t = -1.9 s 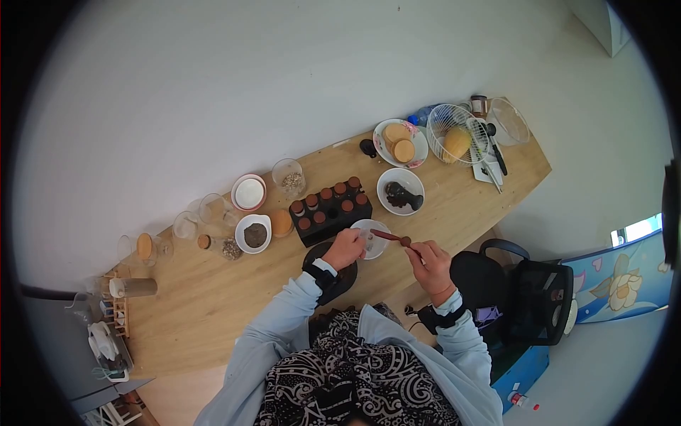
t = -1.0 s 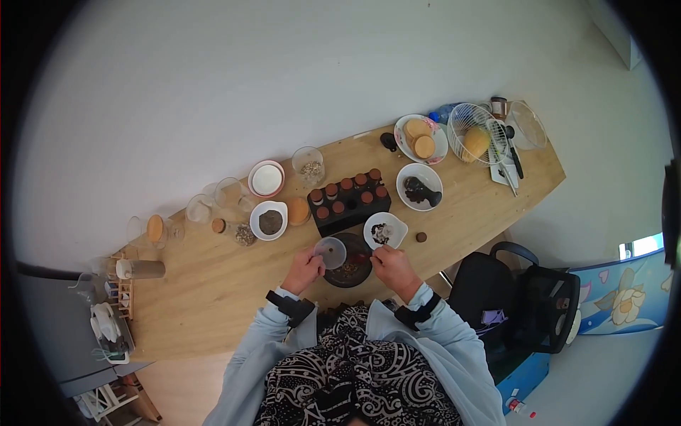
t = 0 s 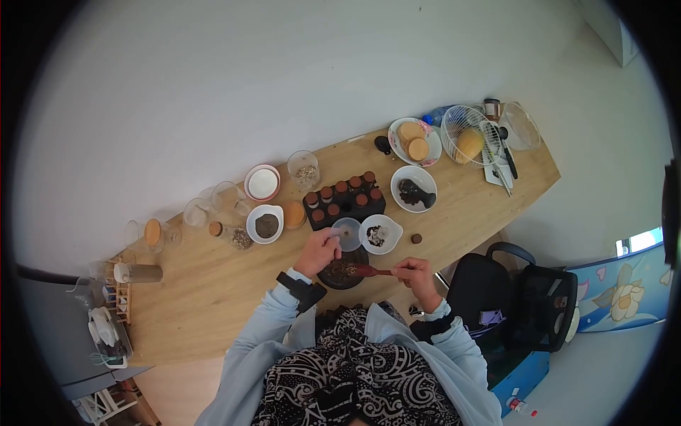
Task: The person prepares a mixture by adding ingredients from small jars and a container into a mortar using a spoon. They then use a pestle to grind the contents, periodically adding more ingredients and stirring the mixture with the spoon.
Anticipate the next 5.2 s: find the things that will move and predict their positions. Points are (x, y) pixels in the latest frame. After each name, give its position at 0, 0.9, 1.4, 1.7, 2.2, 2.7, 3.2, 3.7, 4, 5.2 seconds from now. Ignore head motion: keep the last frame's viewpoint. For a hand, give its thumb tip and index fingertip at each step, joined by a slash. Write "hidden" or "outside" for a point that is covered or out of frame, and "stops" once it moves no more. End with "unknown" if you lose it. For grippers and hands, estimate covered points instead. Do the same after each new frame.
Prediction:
red-brown wooden spoon: (380, 273) (418, 238) (412, 232) (415, 235) (369, 264) (353, 268) (362, 268) (412, 239) (412, 235) (356, 269)
translucent plastic funnel: (346, 234) (382, 231) stops
left hand: (337, 239)/(343, 234) (375, 233)/(375, 240) (376, 231)/(374, 238) (378, 230)/(376, 236) (318, 251)/(312, 250) (318, 261)/(312, 265) (317, 261)/(312, 266) (317, 261)/(313, 265) (317, 261)/(313, 265) (320, 249)/(313, 251)
right hand: (394, 269)/(396, 270) (436, 242)/(436, 244) (426, 244)/(428, 241) (431, 244)/(435, 242) (379, 271)/(381, 268) (362, 269)/(364, 268) (379, 269)/(379, 269) (430, 249)/(430, 250) (423, 249)/(426, 245) (367, 268)/(368, 267)

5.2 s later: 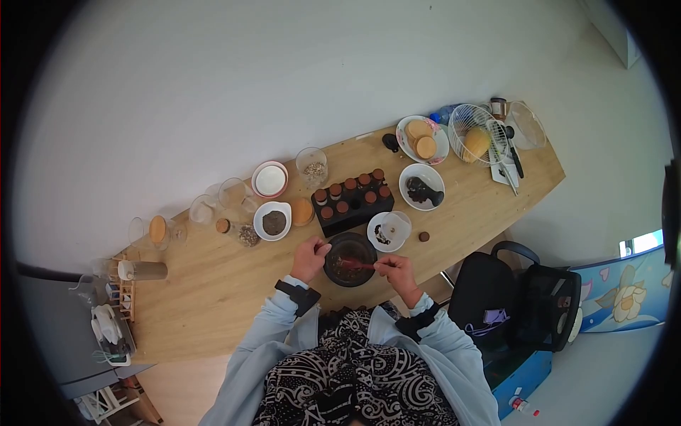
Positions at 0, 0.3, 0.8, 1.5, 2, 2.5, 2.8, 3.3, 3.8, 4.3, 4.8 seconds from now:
red-brown wooden spoon: (365, 266) (381, 264) (422, 235) (424, 235) (421, 235) (413, 235) (413, 233) (416, 232) (422, 232) (377, 260) (371, 260)
left hand: (328, 246)/(322, 248) (343, 237)/(339, 240) (385, 224)/(376, 226) (385, 223)/(379, 224) (385, 223)/(379, 224) (388, 225)/(382, 226) (387, 224)/(382, 225) (387, 226)/(381, 227) (390, 224)/(376, 230) (337, 240)/(326, 240) (330, 247)/(322, 246)
right hand: (376, 265)/(376, 265) (400, 264)/(399, 265) (437, 245)/(438, 245) (437, 251)/(440, 247) (434, 251)/(438, 247) (423, 248)/(426, 245) (423, 246)/(424, 244) (426, 247)/(428, 243) (434, 247)/(438, 243) (385, 268)/(385, 264) (377, 268)/(377, 264)

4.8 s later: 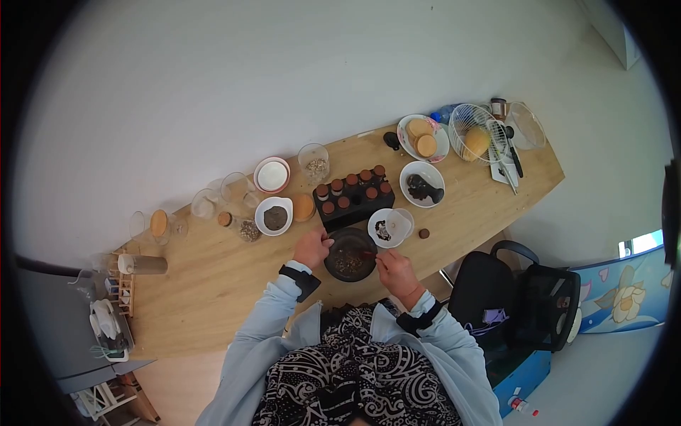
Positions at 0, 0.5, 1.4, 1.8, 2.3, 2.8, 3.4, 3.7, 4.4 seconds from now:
red-brown wooden spoon: (371, 255) (363, 262) (420, 237) (424, 229) (414, 229) (414, 227) (377, 252) (364, 259) (373, 260)
left hand: (331, 242)/(323, 241) (331, 242)/(323, 241) (372, 231)/(365, 231) (389, 225)/(380, 228) (387, 225)/(381, 227) (389, 223)/(381, 227) (342, 233)/(333, 235) (331, 241)/(325, 240) (338, 234)/(329, 237)
right hand: (377, 263)/(377, 258) (374, 262)/(373, 261) (441, 244)/(439, 242) (435, 241)/(437, 237) (427, 249)/(424, 239) (426, 248)/(425, 238) (385, 261)/(384, 257) (372, 262)/(372, 258) (393, 260)/(390, 259)

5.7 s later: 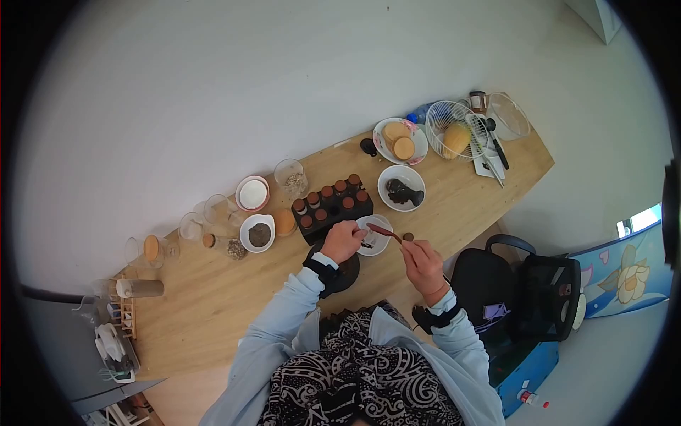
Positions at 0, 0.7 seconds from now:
red-brown wooden spoon: (389, 233) (351, 268)
left hand: (365, 231)/(356, 235) (319, 239)/(325, 238)
right hand: (405, 250)/(406, 244) (361, 269)/(361, 266)

